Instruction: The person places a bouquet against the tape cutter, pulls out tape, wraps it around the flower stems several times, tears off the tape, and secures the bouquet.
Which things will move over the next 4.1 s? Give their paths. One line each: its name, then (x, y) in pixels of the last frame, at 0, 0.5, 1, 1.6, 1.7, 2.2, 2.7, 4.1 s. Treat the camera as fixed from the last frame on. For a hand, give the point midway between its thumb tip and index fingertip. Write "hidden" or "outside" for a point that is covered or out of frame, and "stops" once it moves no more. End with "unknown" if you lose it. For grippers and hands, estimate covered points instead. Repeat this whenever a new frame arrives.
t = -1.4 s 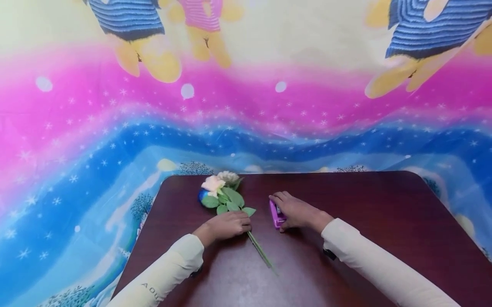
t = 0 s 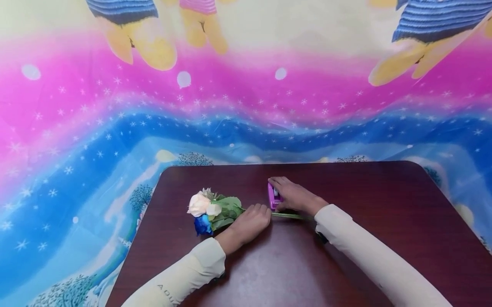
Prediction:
left hand: (266, 215) (271, 212) (270, 209) (268, 208) (268, 208) (271, 205) stops
right hand: (273, 194) (275, 192) (281, 198) (282, 198) (282, 198) (280, 198) (280, 193) (281, 205)

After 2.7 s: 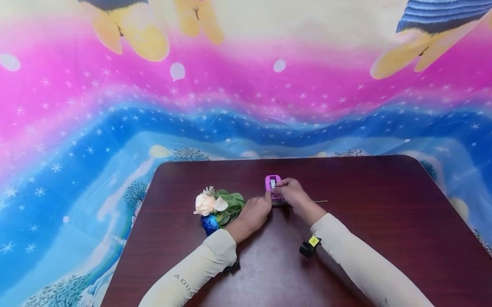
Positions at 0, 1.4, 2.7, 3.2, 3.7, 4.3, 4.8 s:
strip of clear tape: hidden (276, 197) (281, 218) (282, 225) (286, 231) (284, 239) (283, 238)
right hand: (278, 190) (279, 202) (285, 240) (290, 255) (295, 265) (293, 283) (293, 281)

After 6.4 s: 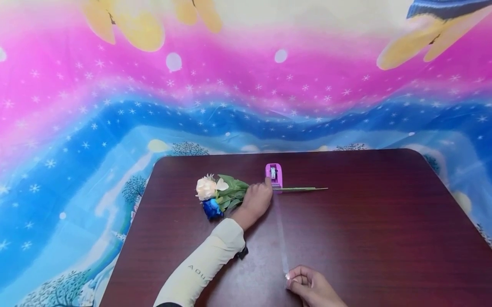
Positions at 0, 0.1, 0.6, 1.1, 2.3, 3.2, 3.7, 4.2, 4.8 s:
bouquet of artificial flowers: (231, 194) (231, 194) (228, 204) (229, 214) (211, 220) (212, 220) (212, 221) (213, 223) (216, 224)
strip of clear tape: (281, 234) (282, 233) (283, 232) (283, 225) (286, 213) (284, 212) (284, 210) (286, 211) (287, 215)
left hand: (269, 186) (269, 187) (266, 193) (271, 215) (273, 215) (276, 220) (273, 217) (277, 219) (279, 226)
right hand: (290, 285) (291, 285) (293, 282) (292, 254) (291, 233) (287, 230) (287, 220) (289, 217) (290, 242)

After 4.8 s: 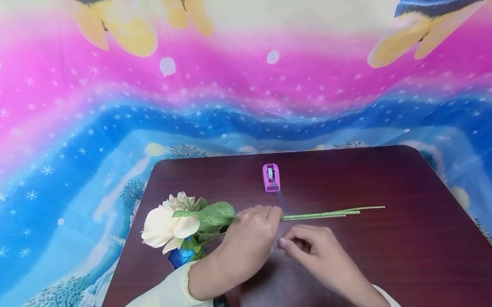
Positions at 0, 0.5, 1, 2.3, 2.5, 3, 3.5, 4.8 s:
strip of clear tape: (282, 215) (283, 211) (282, 210) (283, 209) (282, 207) stops
left hand: (275, 226) (277, 223) (278, 222) (275, 223) (274, 223) (274, 222) (274, 220) (273, 215)
right hand: (285, 241) (296, 222) (294, 221) (302, 217) (300, 217) (298, 214) (291, 209) (292, 211)

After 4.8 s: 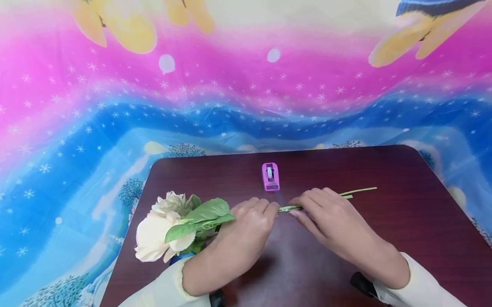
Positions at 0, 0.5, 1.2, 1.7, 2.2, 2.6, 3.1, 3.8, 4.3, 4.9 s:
bouquet of artificial flowers: (209, 225) (210, 223) (210, 211) (209, 207) (211, 217) (211, 211) (211, 207) (214, 206) (210, 199) (210, 202)
left hand: (274, 214) (280, 209) (281, 210) (278, 202) (275, 205) (274, 203) (276, 200) (271, 204) stops
right hand: (293, 210) (295, 209) (294, 207) (291, 209) (291, 204) (289, 202) (290, 207) (289, 198) (287, 204) (291, 204)

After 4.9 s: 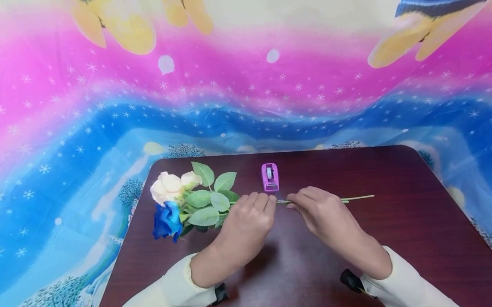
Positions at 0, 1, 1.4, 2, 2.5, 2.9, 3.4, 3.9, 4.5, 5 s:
bouquet of artificial flowers: (209, 203) (207, 207) (209, 213) (210, 213) (210, 211) (212, 209) (212, 204) (211, 204) (214, 201) (215, 198)
left hand: (272, 203) (273, 200) (276, 202) (272, 197) (272, 196) (275, 199) (271, 194) (272, 196) (274, 193) (275, 190)
right hand: (290, 204) (291, 204) (292, 199) (291, 196) (293, 198) (292, 194) (291, 198) (290, 198) (292, 189) (292, 192)

